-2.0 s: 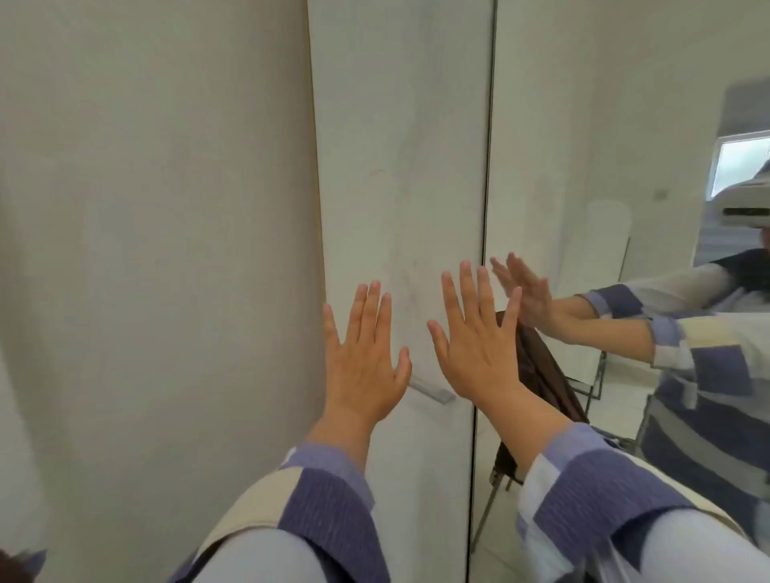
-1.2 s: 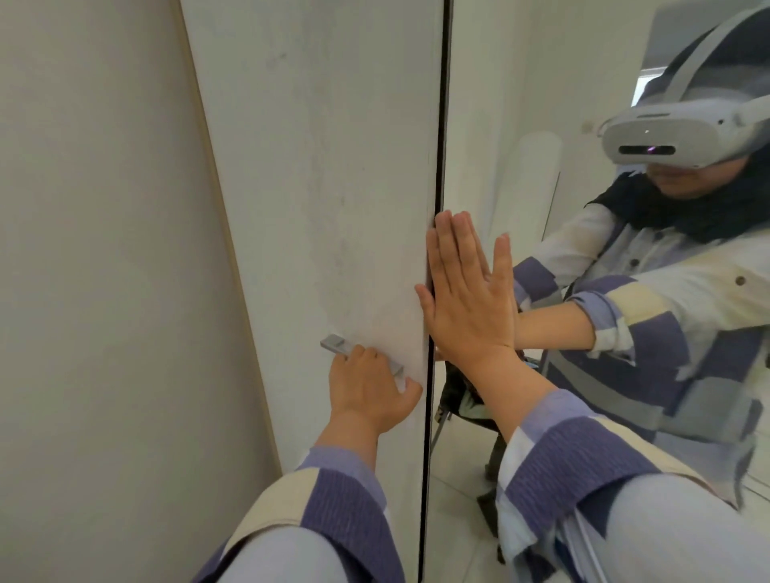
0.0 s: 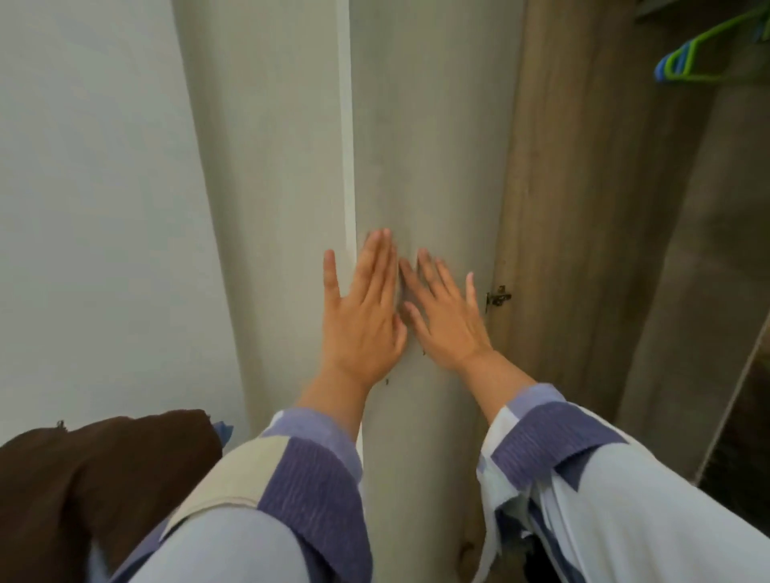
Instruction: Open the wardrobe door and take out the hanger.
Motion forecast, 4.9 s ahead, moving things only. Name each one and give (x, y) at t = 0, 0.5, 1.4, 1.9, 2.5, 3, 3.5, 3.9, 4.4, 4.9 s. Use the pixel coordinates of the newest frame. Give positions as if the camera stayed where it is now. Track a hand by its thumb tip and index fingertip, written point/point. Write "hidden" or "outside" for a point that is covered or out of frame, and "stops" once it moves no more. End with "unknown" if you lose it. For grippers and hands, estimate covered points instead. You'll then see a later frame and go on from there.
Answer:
white wardrobe door: (427, 216) (379, 193) (386, 184) (320, 382) stops
blue plastic hanger: (664, 67) (664, 67) (664, 67) (664, 67) (705, 31) (741, 28) (681, 33) (629, 146) (567, 292) (549, 386)
green plastic hanger: (728, 50) (728, 50) (728, 50) (728, 50) (728, 50) (752, 32) (747, 32) (727, 55) stops
left hand: (396, 309)/(384, 245) (363, 279)/(340, 233) (375, 265)/(353, 227) (461, 189)/(461, 169) (674, 61)/(674, 50) (694, 23)/(702, 50) (648, 25)/(659, 48) (594, 154)/(599, 178) (536, 303)/(537, 327) (499, 362)/(489, 336)
right hand: (407, 301)/(406, 257) (388, 268)/(385, 232) (392, 261)/(392, 231) (503, 202)/(502, 164) (721, 115)/(746, 48) (700, 115)/(715, 90) (709, 94)/(726, 87) (656, 156)/(681, 152) (564, 287)/(564, 290) (566, 368)/(563, 374)

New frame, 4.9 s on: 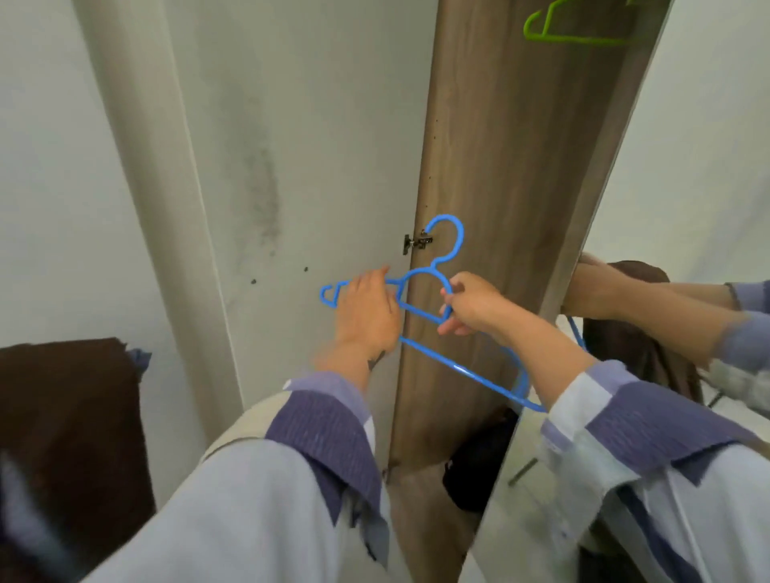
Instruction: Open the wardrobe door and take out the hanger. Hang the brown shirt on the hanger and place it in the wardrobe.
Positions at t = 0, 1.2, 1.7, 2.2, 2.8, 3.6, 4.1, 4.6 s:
blue plastic hanger: (427, 307) outside outside outside outside outside outside outside
brown shirt: (72, 445) outside outside outside outside outside outside outside
left hand: (387, 286)/(383, 265) outside outside outside outside outside outside outside
right hand: (446, 294)/(442, 298) outside outside outside outside/(2, 351) outside outside outside/(28, 312)

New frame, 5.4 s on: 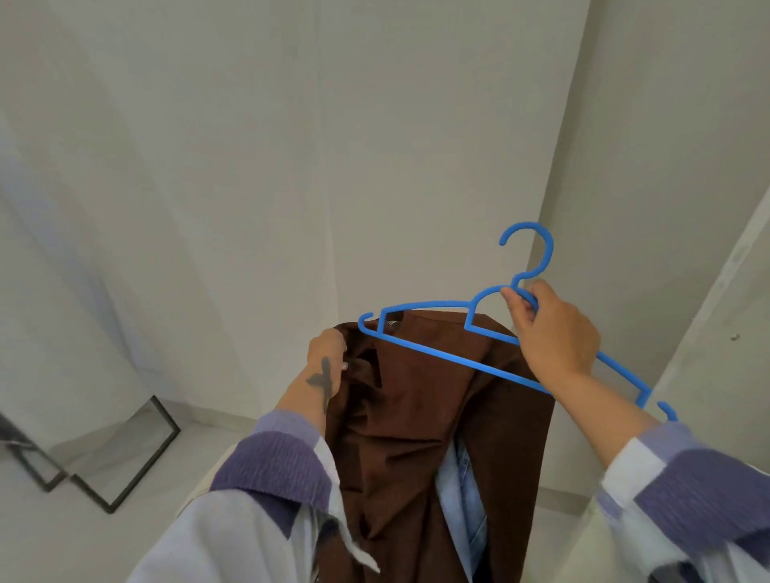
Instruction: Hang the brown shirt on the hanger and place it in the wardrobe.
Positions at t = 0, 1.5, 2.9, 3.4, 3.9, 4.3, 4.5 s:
blue plastic hanger: (499, 328) (444, 321) (440, 264) (588, 221) (768, 255) outside outside
brown shirt: (415, 439) (397, 447) (414, 445) (622, 501) outside outside outside
left hand: (344, 342)/(355, 342) (337, 277)/(353, 290) (390, 241)/(374, 256) (536, 200)/(514, 218) (698, 220)/(649, 239) outside/(745, 212) outside
right hand: (510, 287)/(528, 306) (444, 283)/(451, 295) (507, 354)/(498, 344) outside outside outside outside

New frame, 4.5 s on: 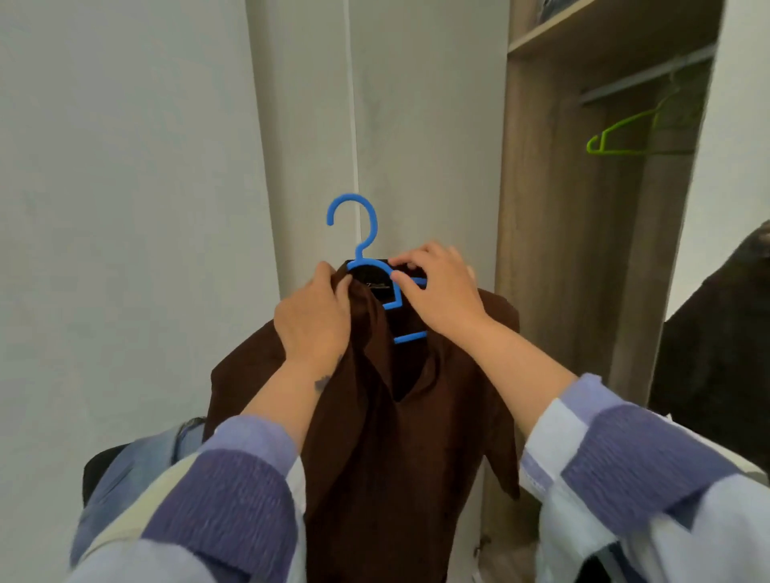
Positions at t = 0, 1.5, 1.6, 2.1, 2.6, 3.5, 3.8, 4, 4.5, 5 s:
blue plastic hanger: (375, 282) (511, 306) (515, 301) (555, 286) (546, 295) (579, 255) (563, 243) (576, 234) (569, 176) (549, 165)
brown shirt: (385, 439) (493, 485) (496, 481) (512, 467) (498, 473) (574, 412) (579, 391) (599, 375) (570, 311) (537, 271)
left hand: (343, 272)/(328, 288) (391, 290)/(395, 310) (389, 287)/(394, 308) (374, 316)/(376, 326) (381, 279)/(393, 289) (517, 242)/(505, 252) (504, 234)/(499, 246) (526, 230)/(523, 241) (604, 189)/(606, 216) (549, 190)/(551, 196)
right hand: (392, 267)/(388, 259) (514, 238)/(522, 245) (529, 233)/(532, 238) (581, 209)/(586, 215) (571, 223)/(575, 225) (684, 274)/(661, 265) (718, 262)/(712, 291) (686, 257)/(678, 276) (614, 199)/(625, 202) (592, 174)/(610, 168)

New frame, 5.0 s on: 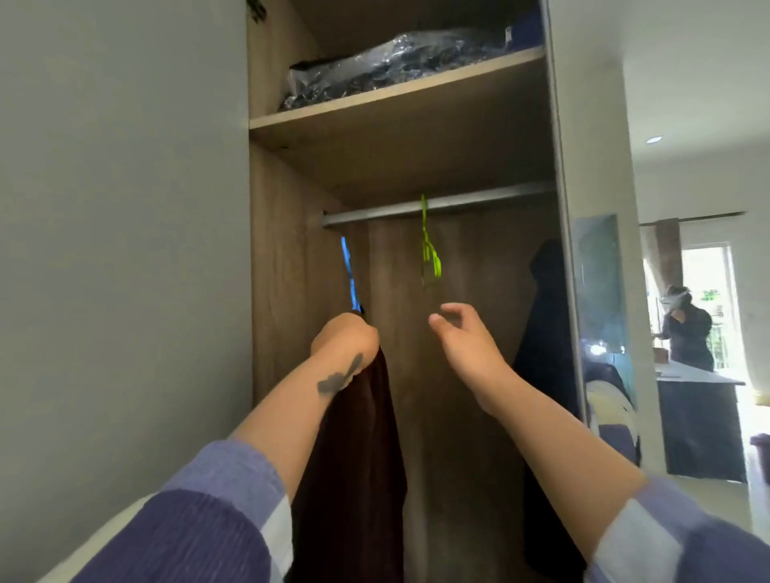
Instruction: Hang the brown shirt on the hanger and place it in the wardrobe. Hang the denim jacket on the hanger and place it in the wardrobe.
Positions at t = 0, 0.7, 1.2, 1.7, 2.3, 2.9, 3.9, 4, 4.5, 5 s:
blue plastic hanger: (353, 288) (383, 215) (381, 240) stops
green plastic hanger: (430, 252) (426, 237) (419, 230) (424, 312) (469, 557) hidden hidden hidden hidden hidden
brown shirt: (357, 469) (395, 351) (387, 354) (436, 407) stops
left hand: (356, 327)/(352, 334) (384, 243)/(381, 249) (373, 277)/(371, 277) (408, 328)/(403, 299) (405, 491)/(396, 509) unknown
right hand: (433, 308)/(439, 300) (424, 254)/(428, 243) (427, 244)/(428, 235) (436, 316)/(433, 310) (588, 555)/(554, 546) unknown

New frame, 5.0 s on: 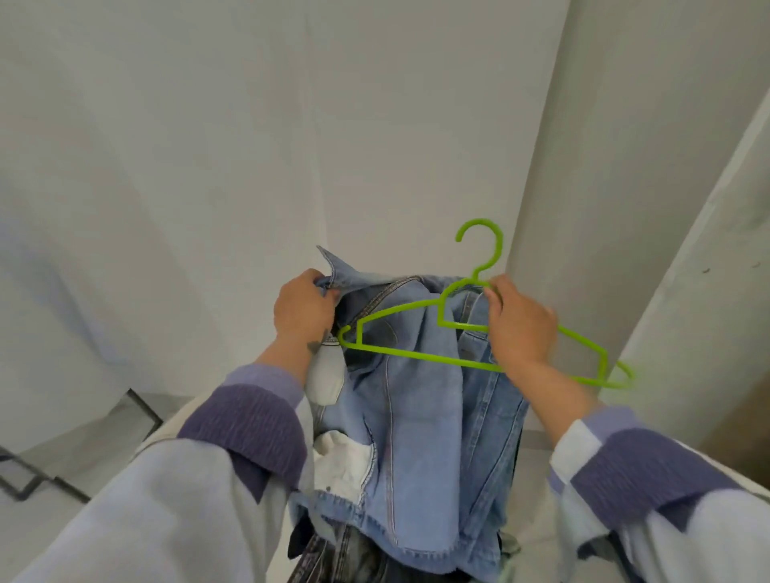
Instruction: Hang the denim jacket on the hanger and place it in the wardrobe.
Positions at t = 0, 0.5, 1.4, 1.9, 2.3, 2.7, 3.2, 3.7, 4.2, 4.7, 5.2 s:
green plastic hanger: (469, 319) (401, 259) (424, 173) (412, 166) (532, 116) outside outside hidden hidden hidden hidden
blue denim jacket: (415, 415) (380, 357) (390, 335) (397, 327) (517, 342) outside hidden hidden hidden hidden outside
left hand: (333, 288)/(327, 286) (347, 245)/(341, 246) (328, 150)/(301, 156) (325, 151)/(295, 173) (418, 111)/(369, 153) (615, 144)/(515, 202) outside unknown
right hand: (492, 286)/(492, 289) (428, 239)/(430, 241) (486, 275)/(515, 269) (560, 255)/(551, 266) outside/(754, 203) outside unknown

